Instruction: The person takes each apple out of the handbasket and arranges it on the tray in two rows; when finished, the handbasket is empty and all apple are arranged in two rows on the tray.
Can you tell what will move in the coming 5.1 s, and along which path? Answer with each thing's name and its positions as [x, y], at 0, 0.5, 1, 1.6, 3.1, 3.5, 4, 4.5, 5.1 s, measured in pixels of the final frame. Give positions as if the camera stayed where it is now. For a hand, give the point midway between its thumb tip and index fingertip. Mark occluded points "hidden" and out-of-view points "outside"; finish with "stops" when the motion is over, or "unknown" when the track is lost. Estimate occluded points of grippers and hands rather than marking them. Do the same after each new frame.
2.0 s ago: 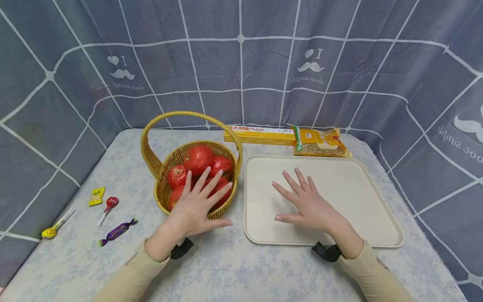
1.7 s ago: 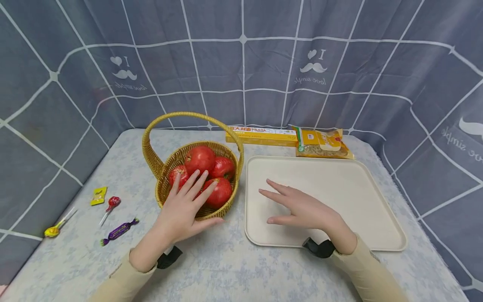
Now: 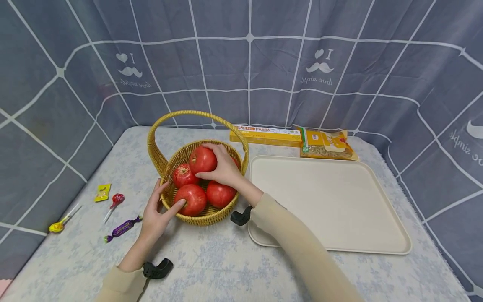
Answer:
red apple: [203, 161] [204, 166] [241, 167] [267, 147] [262, 161] stops
right hand: [197, 159] [197, 163] [240, 163] [264, 143] [268, 141] [259, 143] [220, 171] [208, 182] [206, 191]

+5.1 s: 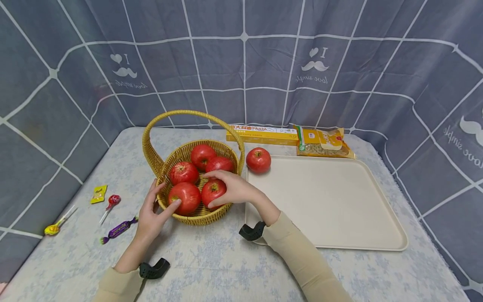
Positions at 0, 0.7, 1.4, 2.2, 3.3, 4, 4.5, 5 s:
red apple: [214, 193] [213, 195] [225, 179] [301, 149] [305, 161] stops
right hand: [202, 191] [203, 195] [217, 173] [298, 140] [303, 152] [315, 133] [275, 130] [209, 164]

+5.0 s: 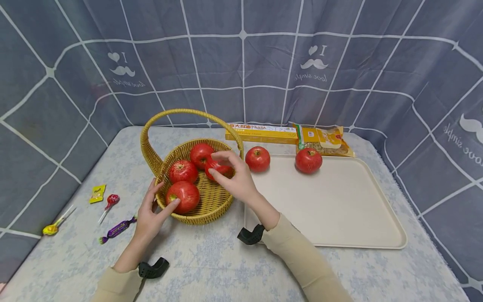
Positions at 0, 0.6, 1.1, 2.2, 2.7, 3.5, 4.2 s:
red apple: [219, 169] [216, 168] [209, 173] [216, 175] [298, 143] [355, 162] [351, 170]
right hand: [208, 163] [200, 167] [198, 174] [206, 176] [296, 132] [366, 149] [361, 157]

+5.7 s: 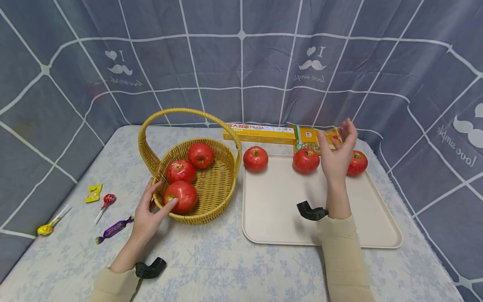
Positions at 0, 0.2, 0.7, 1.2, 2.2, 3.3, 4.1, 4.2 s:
red apple: [180, 197] [180, 197] [180, 197] [181, 198] [222, 194] [258, 214] [255, 222] [255, 222]
right hand: [332, 127] [292, 134] [196, 183] [177, 198] [219, 194] [254, 213] [200, 166] [187, 163]

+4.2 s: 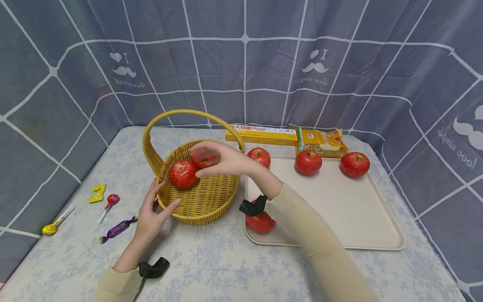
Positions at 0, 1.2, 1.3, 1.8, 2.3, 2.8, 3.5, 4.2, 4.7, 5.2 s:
red apple with pale streaks: [183, 174] [183, 178] [183, 181] [180, 181] [190, 177] [263, 174] [313, 196] [316, 205] [324, 212] [326, 212]
right hand: [191, 163] [173, 172] [173, 176] [172, 180] [184, 177] [256, 174] [306, 196] [310, 202] [317, 211] [315, 174]

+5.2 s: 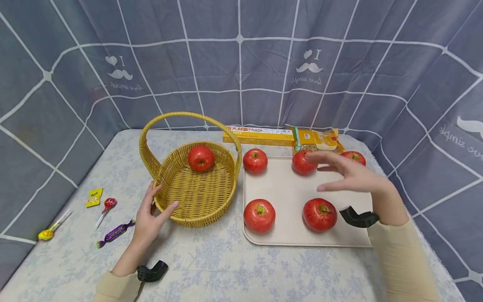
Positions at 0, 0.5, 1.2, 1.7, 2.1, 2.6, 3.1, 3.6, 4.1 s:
red apple: [201, 159] [201, 159] [201, 159] [197, 164] [192, 174] [203, 180] [301, 171] [368, 183] [375, 207]
right hand: [310, 174] [202, 135] [178, 142] [184, 162] [179, 173] [192, 180] [297, 165] [369, 174] [374, 194]

